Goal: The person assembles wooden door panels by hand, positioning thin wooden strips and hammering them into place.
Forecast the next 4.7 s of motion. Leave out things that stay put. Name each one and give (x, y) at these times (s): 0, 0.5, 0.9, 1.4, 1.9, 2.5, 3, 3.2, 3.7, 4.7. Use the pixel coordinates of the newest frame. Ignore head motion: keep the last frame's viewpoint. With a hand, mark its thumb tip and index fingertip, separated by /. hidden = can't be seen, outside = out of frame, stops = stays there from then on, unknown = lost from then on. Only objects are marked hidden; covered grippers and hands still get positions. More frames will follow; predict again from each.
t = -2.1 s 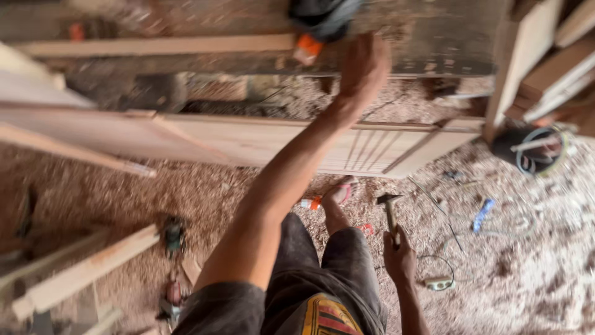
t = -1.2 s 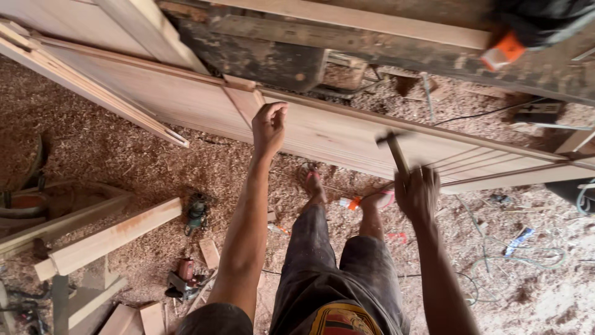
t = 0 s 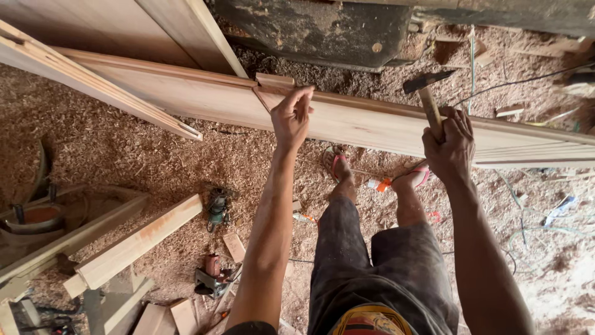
hammer with wooden handle: (430, 105) (427, 107) (429, 106) (420, 125) (422, 122) (332, 139) (340, 119) (346, 117) (345, 112) (326, 138)
small thin nail: (313, 88) (314, 85) hidden hidden hidden (309, 121) hidden hidden hidden hidden
left hand: (304, 92)/(311, 90) (308, 89)/(311, 86) (313, 91)/(316, 85) (308, 110)/(311, 104) (310, 115)/(308, 110) (309, 126)/(303, 113) (308, 123)/(301, 111) (309, 123)/(302, 111) (306, 119)/(303, 114) (305, 116)/(301, 124)
right hand: (433, 129)/(440, 137) (430, 129)/(438, 137) (429, 134)/(439, 143) (419, 150)/(430, 157) (421, 145)/(430, 149) (339, 158)/(347, 145) (345, 141)/(355, 143) (350, 134)/(359, 137) (351, 133)/(361, 138) (335, 163)/(339, 136)

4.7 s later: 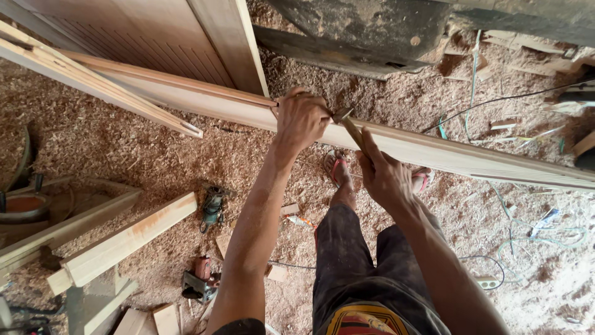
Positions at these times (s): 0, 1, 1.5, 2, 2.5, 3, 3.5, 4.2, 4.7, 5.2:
hammer with wooden handle: (353, 130) (363, 130) (353, 127) (353, 125) (414, 137) (507, 110) (503, 104) (509, 90) (514, 89) (506, 93)
left hand: (328, 110)/(323, 118) (316, 104)/(336, 89) (315, 106)/(331, 83) (313, 105)/(328, 83) (321, 108)/(333, 110) (333, 104)/(331, 94) (357, 95)/(351, 92) outside outside outside
right hand: (361, 156)/(367, 129) (363, 156)/(374, 130) (359, 147)/(366, 123) (359, 145)/(363, 118) (415, 151)/(419, 161) (492, 130)/(494, 146) (495, 123)/(498, 124) (509, 114)/(515, 92) (518, 116)/(519, 94) (511, 120)/(511, 102)

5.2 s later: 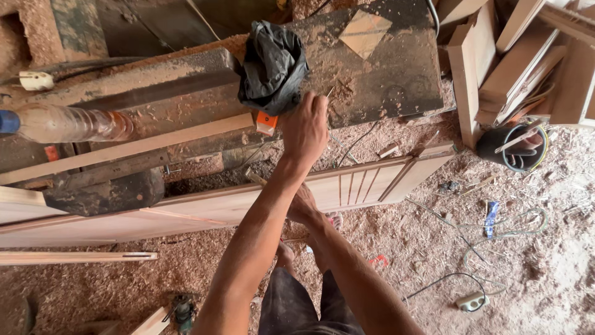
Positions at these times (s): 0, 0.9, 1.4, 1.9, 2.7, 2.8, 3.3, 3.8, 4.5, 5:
hammer with wooden handle: (259, 181) hidden hidden (270, 188) (272, 190) (271, 189) (265, 183) (257, 188) (243, 189) (250, 199)
left hand: (324, 107)/(326, 104) (319, 90)/(319, 90) (330, 73)/(324, 73) (310, 80)/(314, 77) (323, 76)/(321, 80) (318, 76)/(316, 82) (250, 196)/(250, 195) (249, 212)/(252, 208) (230, 215)/(232, 212) (220, 189)/(220, 191)
right hand: (272, 197)/(273, 182) (273, 197)/(272, 180) (277, 192)/(276, 188) (277, 195)/(276, 189) (277, 196)/(278, 189) (277, 195)/(278, 191) (273, 191)/(275, 192) (253, 209)/(257, 213) (240, 211)/(244, 219) (246, 217)/(257, 222)

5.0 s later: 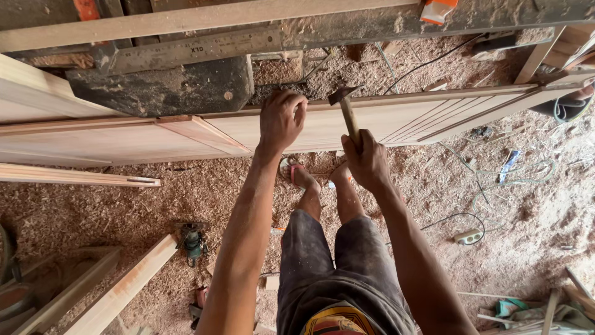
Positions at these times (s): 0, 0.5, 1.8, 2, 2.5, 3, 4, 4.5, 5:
hammer with wooden handle: (349, 116) (326, 112) (333, 88) (331, 81) (332, 124) (310, 119) (283, 115) stops
small thin nail: hidden (308, 102) hidden hidden (264, 103) (265, 104) hidden hidden hidden
left hand: (303, 101)/(302, 104) (303, 100)/(304, 101) (302, 164)/(305, 164) (272, 134)/(275, 131) (258, 103)/(261, 102) (261, 105)/(263, 102) (263, 106)/(254, 96) (264, 106)/(253, 96) (262, 104)/(250, 99)
right hand: (344, 138)/(352, 146) (329, 134)/(334, 109) (335, 110)/(345, 109) (331, 108)/(340, 103) (329, 146)/(340, 138) (314, 142)/(322, 141) (295, 137)/(296, 115) stops

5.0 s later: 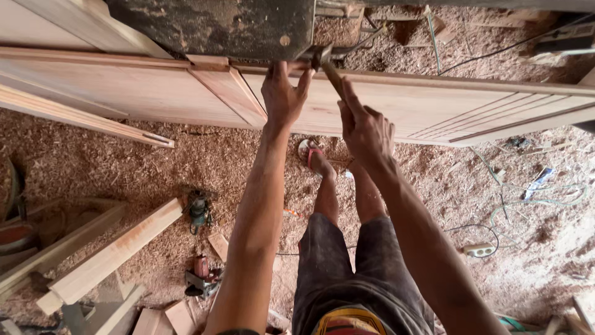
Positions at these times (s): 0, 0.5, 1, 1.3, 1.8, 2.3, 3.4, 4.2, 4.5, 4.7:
hammer with wooden handle: (335, 78) (331, 75) (335, 81) (333, 79) (332, 77) (334, 79) (460, 226) (490, 190) (436, 176) (373, 184)
left hand: (307, 68)/(294, 60) (294, 70)/(296, 71) (293, 69)/(296, 69) (294, 69)/(296, 68) (295, 69)/(297, 66) (295, 69)/(297, 67) outside (452, 145)/(449, 138) (294, 155)/(292, 153) (199, 125)/(199, 124)
right hand: (342, 107)/(348, 81) (336, 106)/(345, 78) (338, 102)/(347, 75) (339, 105)/(341, 77) (338, 106)/(334, 80) (341, 103)/(335, 73) (455, 232)/(454, 245) (482, 196)/(483, 213) (427, 186)/(435, 200) (362, 189)/(372, 202)

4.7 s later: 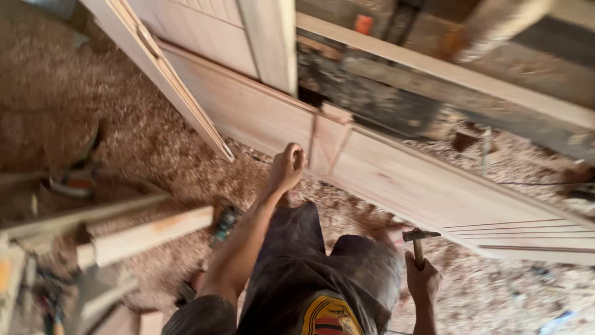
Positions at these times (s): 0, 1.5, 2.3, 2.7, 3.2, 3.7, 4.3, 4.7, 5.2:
hammer with wooden handle: (418, 251) (368, 138) (348, 158) (349, 168) (307, 175) (295, 124) (298, 120) (301, 119) (295, 124)
left hand: (304, 153)/(302, 153) (299, 99)/(299, 93) (291, 112)/(292, 114) (292, 112)/(293, 113) (294, 116)/(294, 114) stops
right hand: (408, 252)/(413, 268) (366, 150)/(367, 153) (344, 161)/(350, 172) (339, 169)/(342, 184) (296, 186)/(302, 186) (291, 148)/(302, 131) (293, 144)/(303, 127) stops

